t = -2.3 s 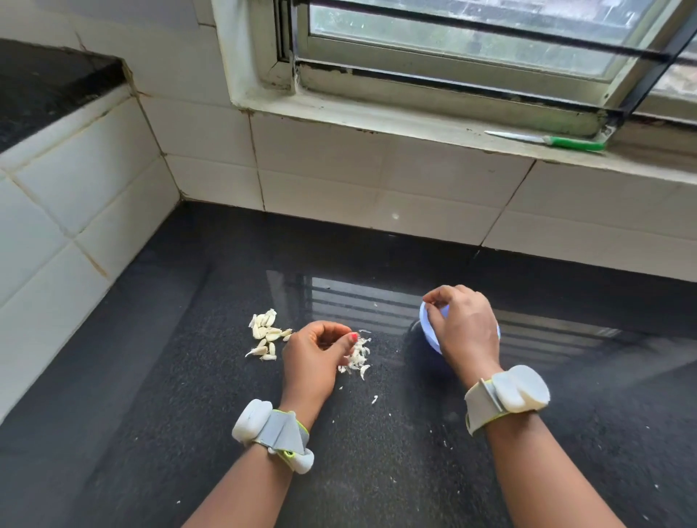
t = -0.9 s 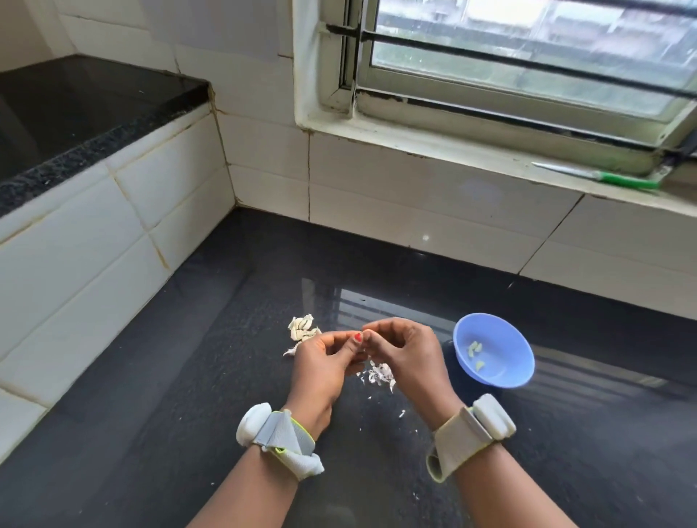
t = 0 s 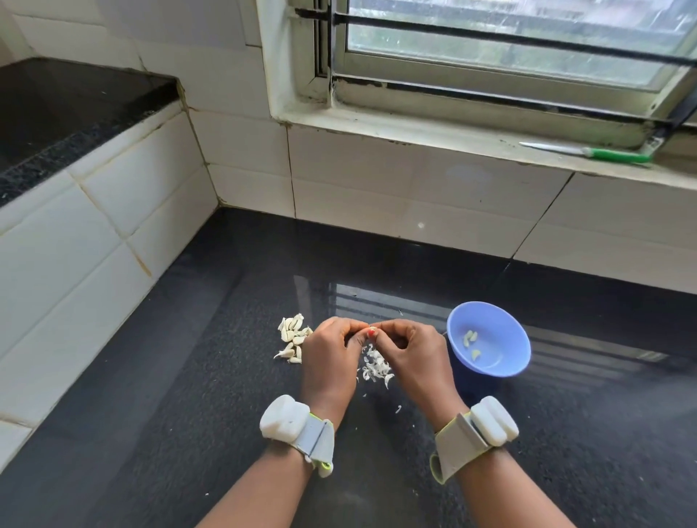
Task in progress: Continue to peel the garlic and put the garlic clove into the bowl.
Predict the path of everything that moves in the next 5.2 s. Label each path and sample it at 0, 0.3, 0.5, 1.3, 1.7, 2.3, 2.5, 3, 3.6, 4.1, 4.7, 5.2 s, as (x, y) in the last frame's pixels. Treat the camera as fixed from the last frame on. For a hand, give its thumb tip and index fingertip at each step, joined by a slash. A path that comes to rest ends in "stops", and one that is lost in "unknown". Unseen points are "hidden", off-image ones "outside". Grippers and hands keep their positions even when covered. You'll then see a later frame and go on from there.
left hand: (367, 330)/(367, 328) (367, 331)/(369, 328) (362, 337)/(368, 334) (362, 327)/(371, 322) (357, 322)/(363, 317) (372, 331)/(381, 340) (377, 329)/(384, 342) (369, 324)/(379, 335) (368, 329)/(379, 341) (370, 326)/(375, 338) (366, 328)/(371, 325) (372, 323)/(376, 333)
right hand: (370, 331)/(367, 328) (372, 331)/(368, 329) (374, 335)/(369, 342) (372, 328)/(368, 341) (382, 345)/(384, 345) (373, 335)/(373, 335) (373, 332)/(373, 336) (372, 334)/(368, 329) (376, 340)/(371, 331) (374, 334)/(370, 335) (395, 343)/(386, 337) (374, 335)/(373, 331)

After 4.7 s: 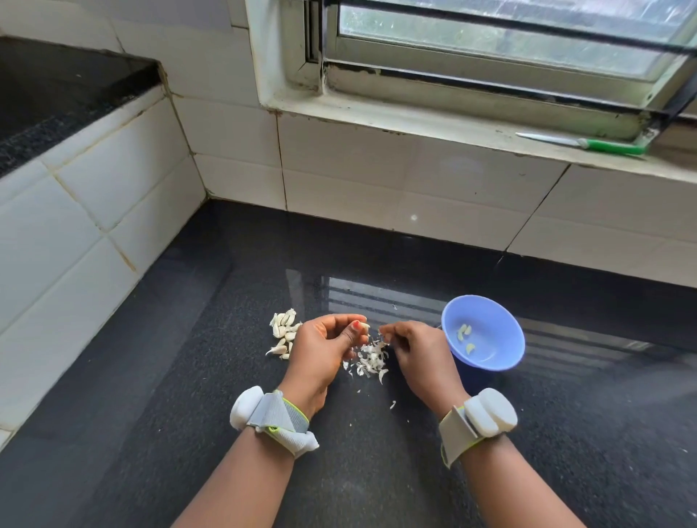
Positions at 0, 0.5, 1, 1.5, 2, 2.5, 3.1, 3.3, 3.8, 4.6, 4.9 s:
small garlic clove: (364, 327) (368, 324) (372, 329) (369, 320) (376, 323) (372, 324) (377, 322) stops
left hand: (360, 323)/(365, 320) (366, 318)/(370, 328) (370, 324)/(374, 331) (366, 321)/(371, 323) (375, 316)/(380, 325) (370, 322)/(374, 322) (369, 320)/(377, 320) (373, 318)/(378, 319) stops
right hand: (389, 338)/(380, 332) (369, 330)/(368, 327) (373, 329)/(372, 330) (367, 329)/(370, 319) (374, 329)/(376, 325) (377, 330)/(374, 317) (381, 323)/(377, 322) (383, 320)/(378, 319) (380, 326)/(381, 317) (385, 320)/(384, 320) (379, 325)/(380, 319)

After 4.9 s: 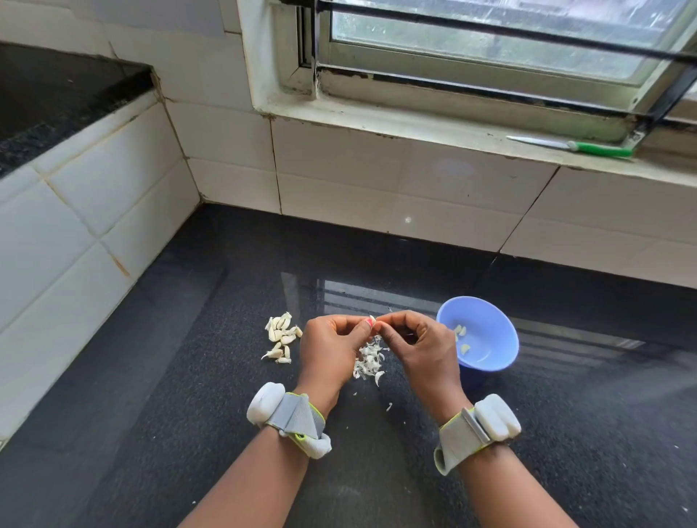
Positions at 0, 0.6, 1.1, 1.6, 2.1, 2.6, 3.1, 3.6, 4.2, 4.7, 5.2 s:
small garlic clove: (372, 320) (370, 323) (375, 326) (375, 328) (375, 328) (375, 324) (382, 324) (383, 333) (378, 327) (414, 314) (461, 331)
left hand: (371, 319)/(375, 322) (364, 324)/(368, 327) (371, 323)/(372, 320) (374, 329)/(375, 326) (372, 328)/(372, 332) (367, 325)/(371, 328) (357, 324)/(358, 331) (378, 331)/(380, 323) (375, 326)/(375, 327) (352, 339)/(370, 339) (362, 330)/(366, 330)
right hand: (374, 327)/(376, 322) (374, 325)/(369, 330) (379, 327)/(378, 333) (378, 324)/(377, 325) (378, 322)/(373, 327) (381, 323)/(377, 318) (384, 327)/(387, 314) (385, 334)/(390, 316) (379, 330)/(382, 316) (413, 315)/(408, 305) (475, 331)/(471, 313)

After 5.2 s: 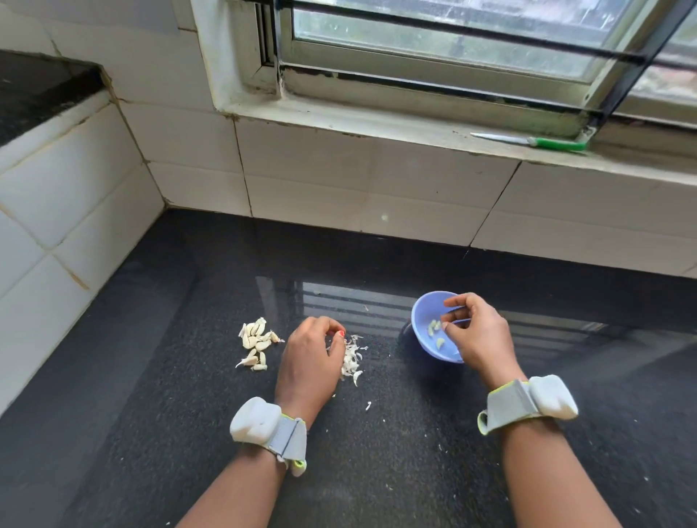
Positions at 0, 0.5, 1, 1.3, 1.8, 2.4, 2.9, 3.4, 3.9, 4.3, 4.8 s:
small garlic clove: (274, 337) (274, 337) (274, 337) (271, 337) (313, 338) (329, 339) (331, 347) (328, 351) (326, 340) (332, 342) (336, 335)
left hand: (338, 331)/(342, 331) (297, 327)/(299, 320) (214, 332)/(228, 319) (224, 333)/(234, 321) (312, 340)/(315, 335) (324, 337)/(327, 337) (324, 343)/(328, 340) (330, 355)/(328, 346) (327, 343)/(325, 330) (335, 342)/(331, 336) (334, 335)/(339, 327)
right hand: (448, 324)/(444, 307) (399, 299)/(389, 290) (284, 320)/(270, 312) (280, 328)/(266, 319) (314, 339)/(316, 337) (335, 338)/(333, 333) (335, 340)/(332, 335) (337, 327)/(334, 322) (345, 341)/(344, 335) (329, 344)/(337, 324) (336, 336)/(357, 308)

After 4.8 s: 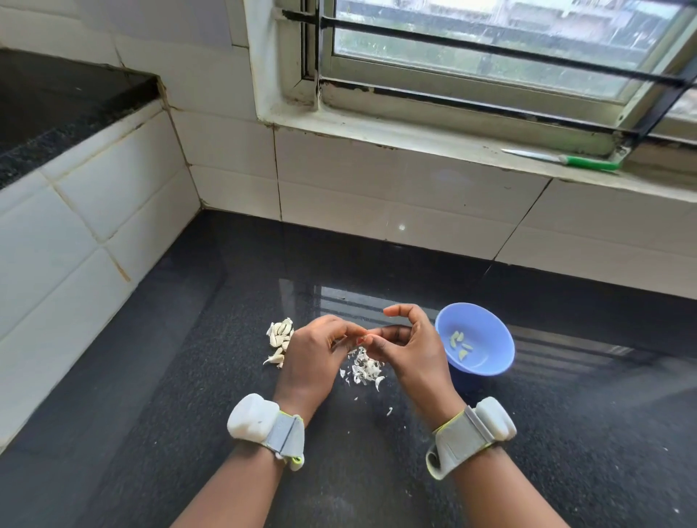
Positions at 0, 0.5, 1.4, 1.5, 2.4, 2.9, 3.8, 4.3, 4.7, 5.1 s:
small garlic clove: (363, 339) (360, 340) (366, 337) (366, 337) (363, 329) (372, 328) (367, 336) (365, 339) (370, 345) (379, 342)
left hand: (361, 339)/(366, 331) (355, 338)/(361, 337) (363, 334)/(366, 334) (364, 334)/(367, 334) (359, 331)/(366, 328) (368, 328)/(372, 327) (368, 336)/(366, 340) (363, 349)/(362, 347) (365, 341)/(365, 342) (350, 336)/(351, 336)
right hand: (363, 340)/(383, 314) (366, 340)/(387, 315) (368, 341)/(381, 319) (371, 340)/(382, 321) (363, 333)/(382, 321) (377, 326)/(376, 319) (370, 330)/(368, 329) (363, 340)/(363, 339) (375, 340)/(368, 336) (383, 342)/(372, 337)

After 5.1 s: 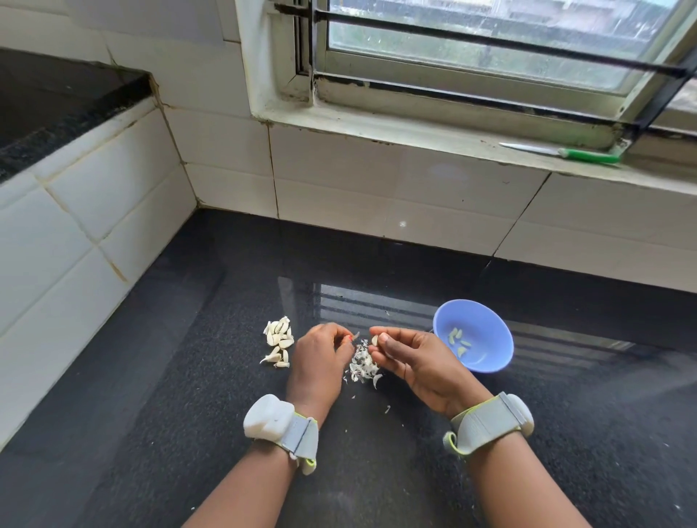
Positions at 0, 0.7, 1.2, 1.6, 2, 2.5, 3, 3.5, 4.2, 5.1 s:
small garlic clove: (376, 340) (369, 332) (359, 326) (364, 328) (362, 331) (358, 326) (361, 331) (357, 329) (364, 331) (363, 336)
left hand: (347, 335)/(348, 334) (369, 332)/(369, 316) (360, 324)/(358, 314) (365, 325)/(363, 317) (359, 329)/(359, 322) (355, 324)/(355, 319) (361, 326)/(360, 323) (351, 327)/(354, 319) (361, 330)/(365, 329) (360, 334)/(360, 339)
right hand: (380, 340)/(369, 335) (366, 337)/(366, 325) (361, 332)/(361, 331) (364, 331)/(364, 338) (372, 327)/(370, 331) (364, 333)/(361, 331) (366, 335)/(368, 336) (375, 328)/(373, 329) (366, 331)/(364, 323) (364, 335)/(356, 328)

